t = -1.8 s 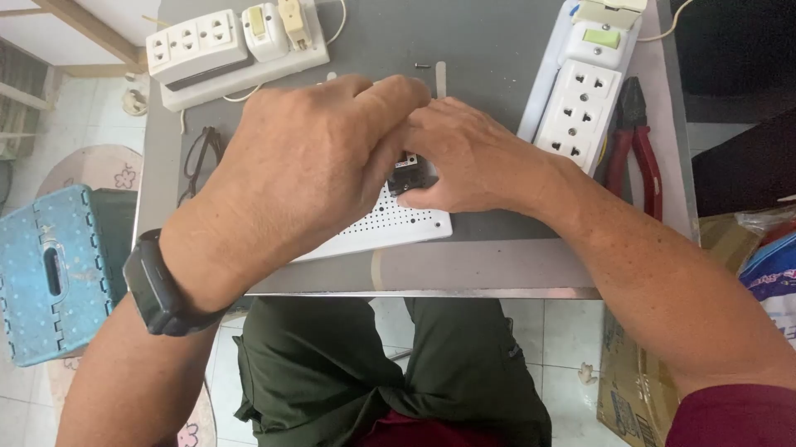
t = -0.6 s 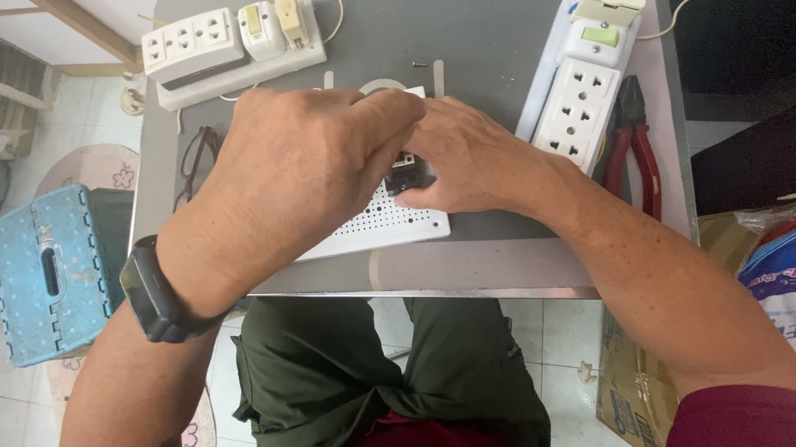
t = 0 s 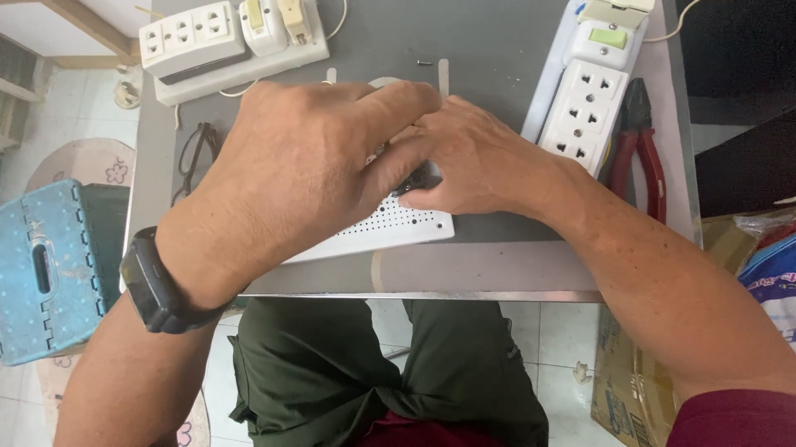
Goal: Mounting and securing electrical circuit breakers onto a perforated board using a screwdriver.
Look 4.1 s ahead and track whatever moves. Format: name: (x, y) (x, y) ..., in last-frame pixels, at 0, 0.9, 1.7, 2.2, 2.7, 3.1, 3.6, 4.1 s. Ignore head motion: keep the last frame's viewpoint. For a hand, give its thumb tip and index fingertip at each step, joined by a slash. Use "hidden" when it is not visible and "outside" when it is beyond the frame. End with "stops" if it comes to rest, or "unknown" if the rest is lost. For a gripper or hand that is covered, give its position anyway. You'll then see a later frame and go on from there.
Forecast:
screwdriver with black and blue handle: hidden hidden hidden (390, 146) (358, 158) (351, 169) (366, 158) (370, 154)
left hand: (434, 132)/(418, 110) (389, 135)/(430, 101) (422, 157)/(403, 62) (252, 250)/(201, 195) (298, 231)/(215, 153) (305, 221)/(227, 143) (306, 217)/(227, 140) (299, 217)/(234, 145)
right hand: (403, 193)/(403, 172) (404, 195)/(383, 150) (414, 156)/(389, 144) (378, 176)/(384, 147) (359, 168)/(337, 149) (352, 178)/(319, 141) (355, 169)/(318, 152) (340, 158)/(323, 136)

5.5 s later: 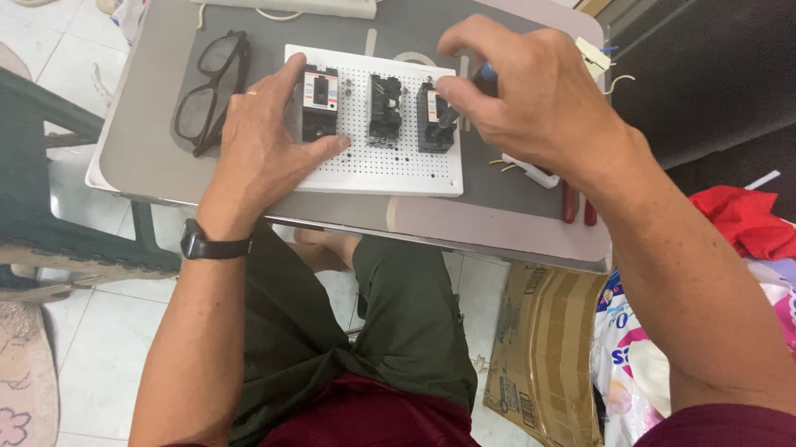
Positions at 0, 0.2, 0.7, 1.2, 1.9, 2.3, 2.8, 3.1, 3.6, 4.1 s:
left hand: (345, 140)/(301, 58) (344, 140)/(304, 58) (344, 141)/(304, 58) (343, 141)/(311, 67) (341, 141)/(307, 65) (341, 141)/(309, 67) (345, 142)/(306, 60) (343, 143)/(305, 61) (345, 143)/(298, 53) (354, 156)/(293, 39)
right hand: (446, 82)/(449, 56) (462, 97)/(424, 62) (442, 85)/(422, 41) (452, 92)/(428, 54) (442, 87)/(452, 70) (446, 80)/(452, 60) (464, 106)/(430, 51) (448, 91)/(446, 67) (459, 97)/(438, 53) (444, 91)/(447, 66)

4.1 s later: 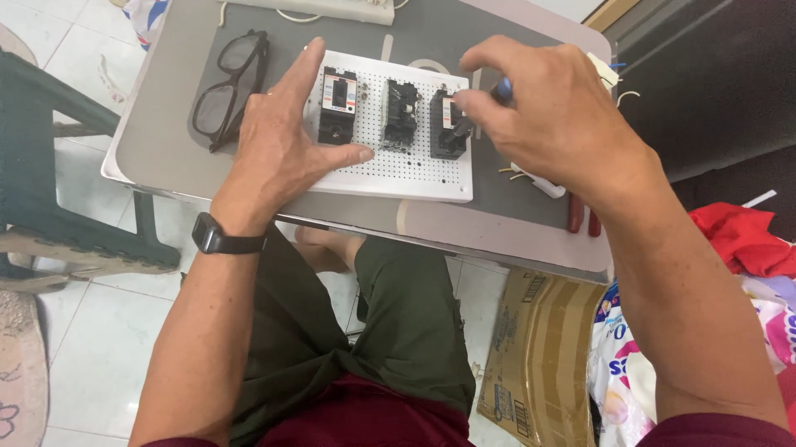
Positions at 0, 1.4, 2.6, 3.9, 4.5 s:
left hand: (367, 158)/(315, 41) (356, 146)/(324, 66) stops
right hand: (462, 98)/(465, 74) (482, 117)/(441, 70) (463, 86)/(464, 75) (470, 87)/(460, 65) (450, 98)/(447, 23)

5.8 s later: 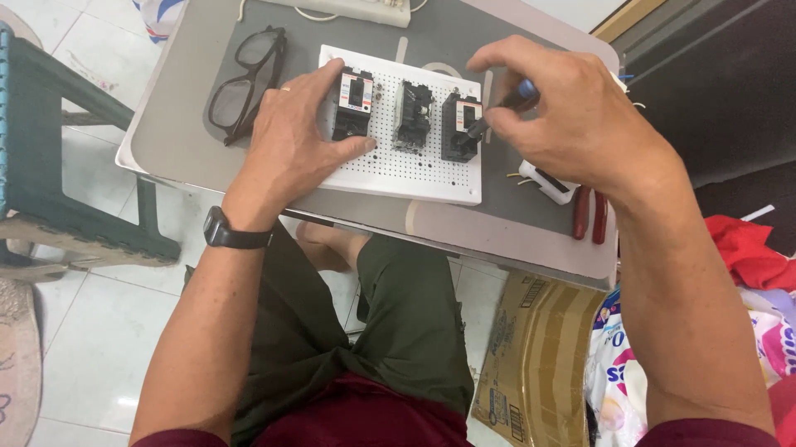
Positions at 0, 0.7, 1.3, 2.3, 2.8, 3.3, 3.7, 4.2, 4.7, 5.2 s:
right hand: (501, 111)/(475, 74) (509, 116)/(485, 97) (487, 105)/(472, 69) (481, 110)/(483, 104) (479, 104)/(496, 89) (503, 114)/(490, 99) (503, 104)/(496, 98) (485, 106)/(507, 107) (502, 99)/(495, 91) (506, 118)/(474, 80)

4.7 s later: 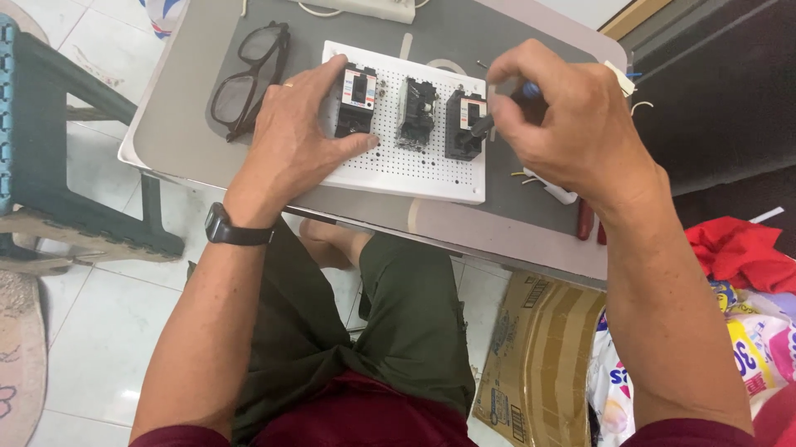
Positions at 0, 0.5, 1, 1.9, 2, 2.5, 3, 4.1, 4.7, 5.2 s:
screwdriver with black and blue handle: (514, 101) (507, 104) (514, 100) (506, 92) (503, 101) (499, 107) (515, 105) (511, 100) (508, 81) (494, 104)
right hand: (507, 96)/(500, 88) (511, 115)/(479, 77) (500, 99)/(489, 71) (488, 96)/(481, 60) (497, 110)/(472, 68) (508, 116)/(486, 58) (514, 113)/(489, 65) (507, 104)/(484, 63) (474, 89)/(502, 95) (483, 115)/(468, 106)

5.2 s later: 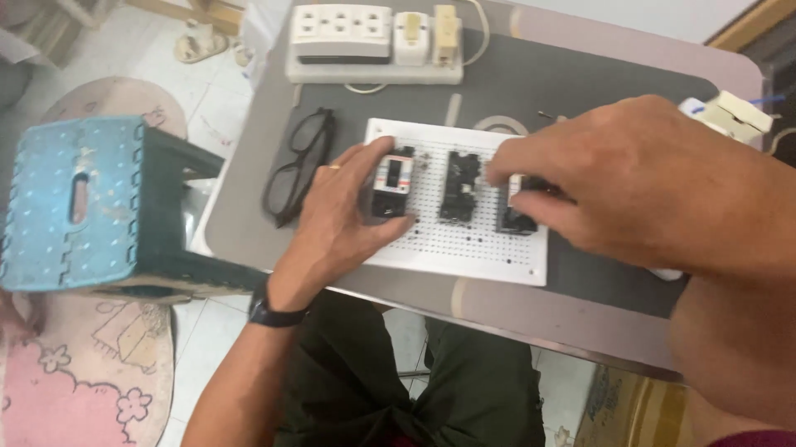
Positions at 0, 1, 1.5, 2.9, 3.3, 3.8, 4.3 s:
screwdriver with black and blue handle: (542, 189) hidden hidden hidden (562, 195) (570, 180) (568, 189)
right hand: (529, 202)/(511, 191) (525, 201)/(552, 187) (593, 203)/(552, 236) (550, 194)/(581, 213) (530, 211)/(541, 201) (546, 178)/(551, 181) (567, 196)/(533, 186)

